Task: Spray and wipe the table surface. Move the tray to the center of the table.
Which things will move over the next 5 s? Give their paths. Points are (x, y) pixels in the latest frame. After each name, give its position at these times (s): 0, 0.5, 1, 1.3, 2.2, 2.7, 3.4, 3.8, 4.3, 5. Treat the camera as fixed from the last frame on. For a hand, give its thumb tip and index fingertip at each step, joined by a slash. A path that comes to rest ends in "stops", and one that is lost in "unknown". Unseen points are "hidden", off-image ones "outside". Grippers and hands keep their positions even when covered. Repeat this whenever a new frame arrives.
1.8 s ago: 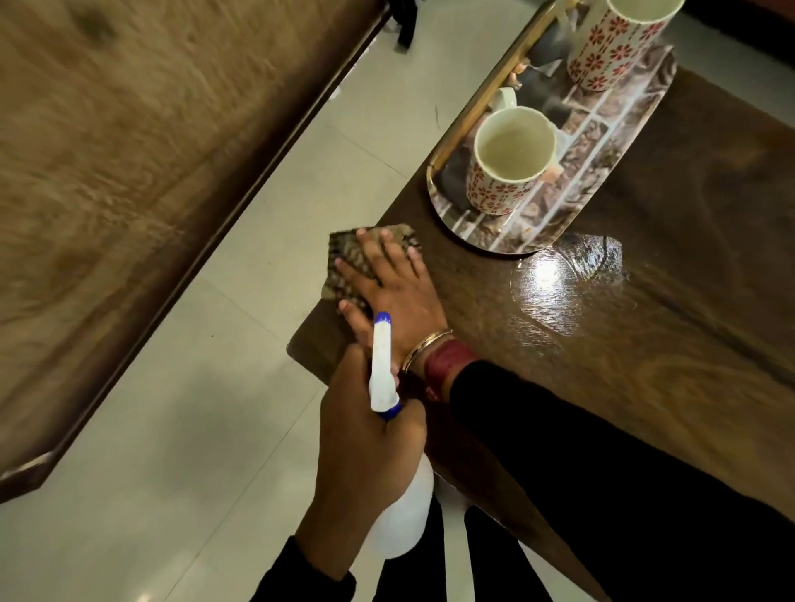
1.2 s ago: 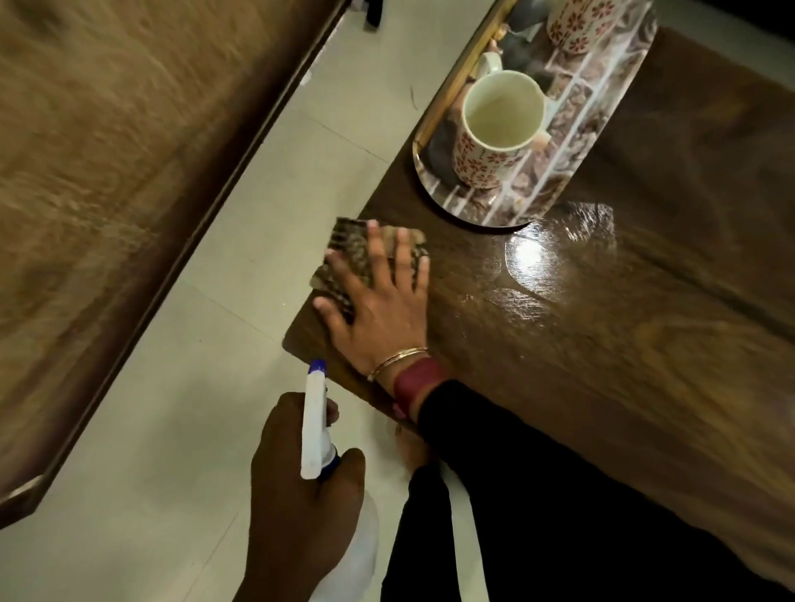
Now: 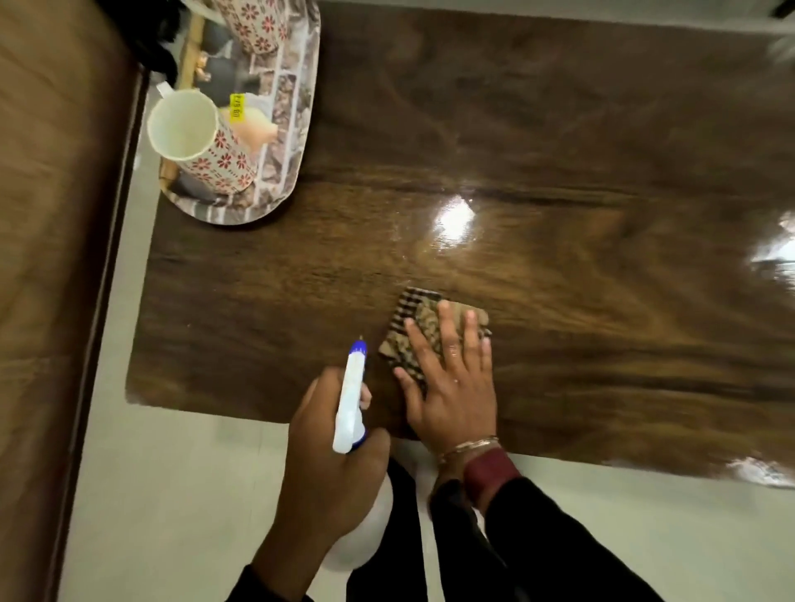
white spray bottle with blue nozzle: (354, 472) (396, 411) (258, 356) (260, 362) (268, 366) stops
brown checkered cloth: (434, 333) (603, 325) (387, 342) (380, 338) (394, 336) stops
brick-patterned serving tray: (242, 106) (242, 106) (242, 106) (242, 106) (242, 106) (246, 108) (262, 116) (377, 124) (614, 199) (594, 235)
white mug with red flowers: (200, 140) (200, 140) (200, 140) (200, 140) (200, 140) (213, 150) (224, 158) (315, 139) (576, 164) (558, 202)
white mug with red flowers: (255, 21) (255, 21) (255, 21) (255, 21) (255, 21) outside outside outside outside (791, 210)
left hand: (382, 433)/(373, 400) (414, 380)/(412, 341) (265, 334)/(242, 322) (291, 353)/(245, 318) (282, 223)/(278, 232) (261, 210)/(245, 223) (269, 219)/(257, 226) (323, 216)/(315, 223) (520, 226)/(522, 204) (507, 252)/(487, 232)
right hand: (403, 369)/(415, 320) (555, 343)/(586, 312) (349, 382)/(361, 337) (344, 384)/(355, 334) (332, 83)/(344, 68) (311, 15)/(314, 8) (328, 22)/(332, 17) (481, 74)/(480, 74) (743, 240)/(764, 236) (732, 287)/(749, 284)

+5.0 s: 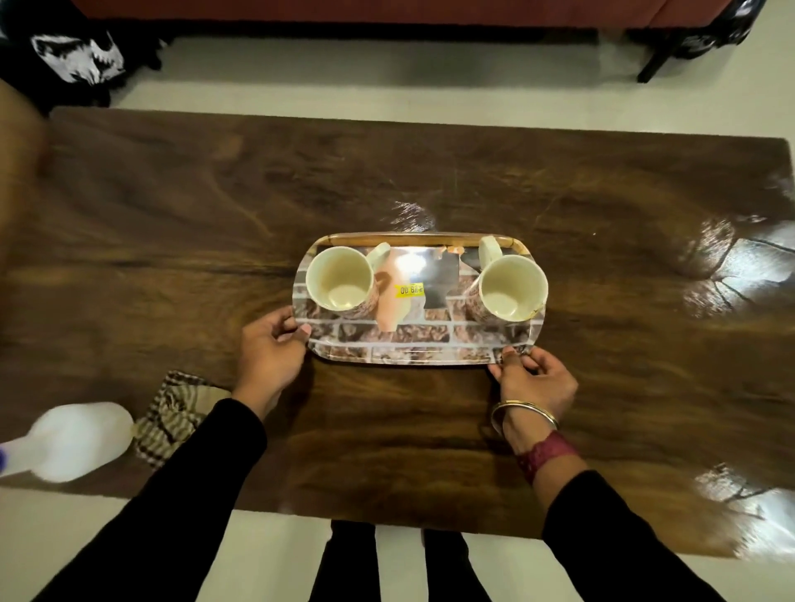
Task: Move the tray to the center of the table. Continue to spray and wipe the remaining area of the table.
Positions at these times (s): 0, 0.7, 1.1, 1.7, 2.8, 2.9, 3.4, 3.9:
white spray bottle with blue nozzle: (65, 444) (65, 444) (65, 444) (68, 446) (53, 366) (49, 361) (16, 353) (17, 363)
brown checkered cloth: (178, 413) (178, 413) (167, 418) (142, 227) (78, 198) (84, 180) (46, 216) (39, 275)
white mug with red flowers: (343, 282) (359, 282) stops
white mug with red flowers: (508, 290) (532, 294) stops
left hand: (307, 327)/(295, 307) (88, 525)/(103, 563) (40, 479)/outside (35, 396)/(40, 386) (15, 296)/(23, 292) (11, 291)/(15, 286) outside outside
right hand: (506, 350)/(521, 347) (251, 461)/(265, 448) (146, 465)/(180, 396) (114, 255)/(133, 212) (81, 233)/(67, 197) (80, 204)/(69, 168) (59, 239)/(29, 209) (60, 315)/(30, 290)

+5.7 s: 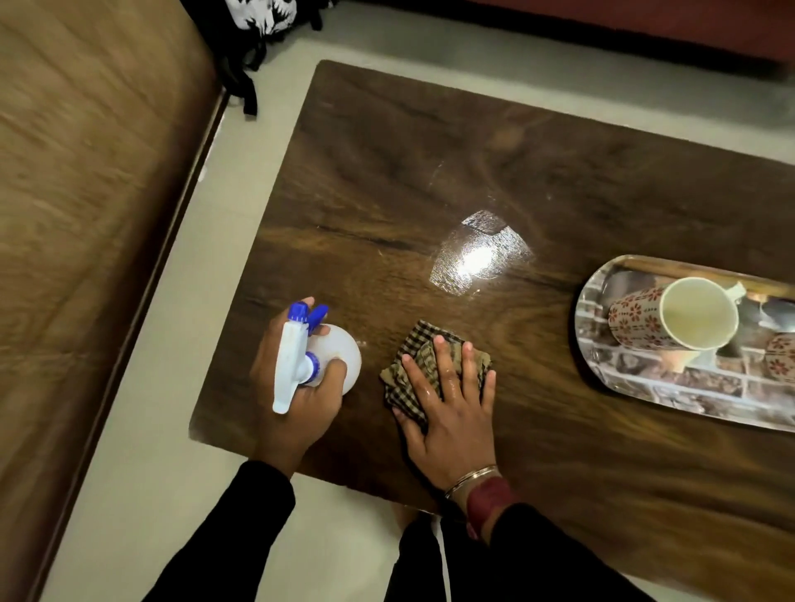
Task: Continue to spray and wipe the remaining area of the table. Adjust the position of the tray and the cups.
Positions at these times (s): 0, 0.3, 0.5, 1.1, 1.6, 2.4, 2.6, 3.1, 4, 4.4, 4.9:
brown checkered cloth: (431, 370) (433, 370) (432, 380) (455, 383) stops
brick-patterned serving tray: (702, 344) (702, 344) (702, 344) (702, 344) (682, 361) (660, 346) (673, 349) (683, 353) stops
white mug with red flowers: (677, 315) (677, 315) (677, 315) (677, 315) (613, 321) (592, 308) (604, 310) (633, 316) (644, 327) stops
white mug with red flowers: (781, 357) (781, 357) (781, 357) (781, 357) (759, 377) (763, 363) (779, 366) (793, 370) outside outside outside
left hand: (343, 345)/(296, 319) (355, 375)/(285, 338) (338, 447)/(284, 445) (579, 344)/(572, 355) (560, 354)/(571, 355) (540, 343)/(526, 331) (554, 349)/(522, 329) (653, 356)/(628, 273) (683, 359)/(622, 293) (681, 387)/(588, 315) (505, 397)/(466, 373)
right hand: (400, 410)/(411, 356) (395, 410)/(414, 352) (431, 414)/(456, 362) outside outside (791, 414)/(789, 405) outside (782, 402)/outside (760, 387)/outside (749, 406)/outside (544, 439)/(575, 422)

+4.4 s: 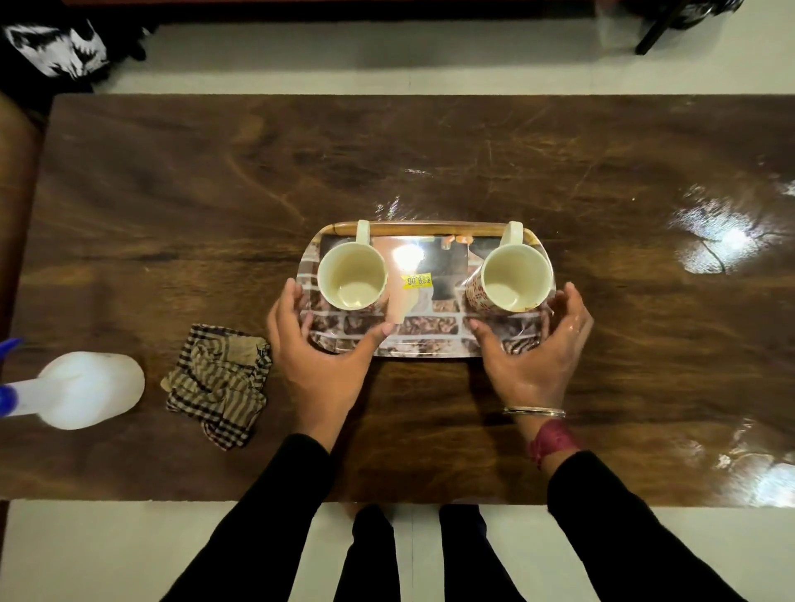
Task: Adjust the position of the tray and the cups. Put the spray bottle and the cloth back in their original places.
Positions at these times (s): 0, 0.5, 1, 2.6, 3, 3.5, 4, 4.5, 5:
white spray bottle with blue nozzle: (71, 391) (71, 391) (71, 391) (42, 580) (170, 533) outside outside outside outside
brown checkered cloth: (219, 382) (219, 382) (208, 370) (287, 397) hidden hidden outside outside outside
left hand: (386, 324)/(296, 280) (245, 376)/(207, 364) (59, 419)/outside unknown
right hand: (475, 324)/(560, 286) (301, 404)/(326, 381) (165, 419)/(199, 338) unknown

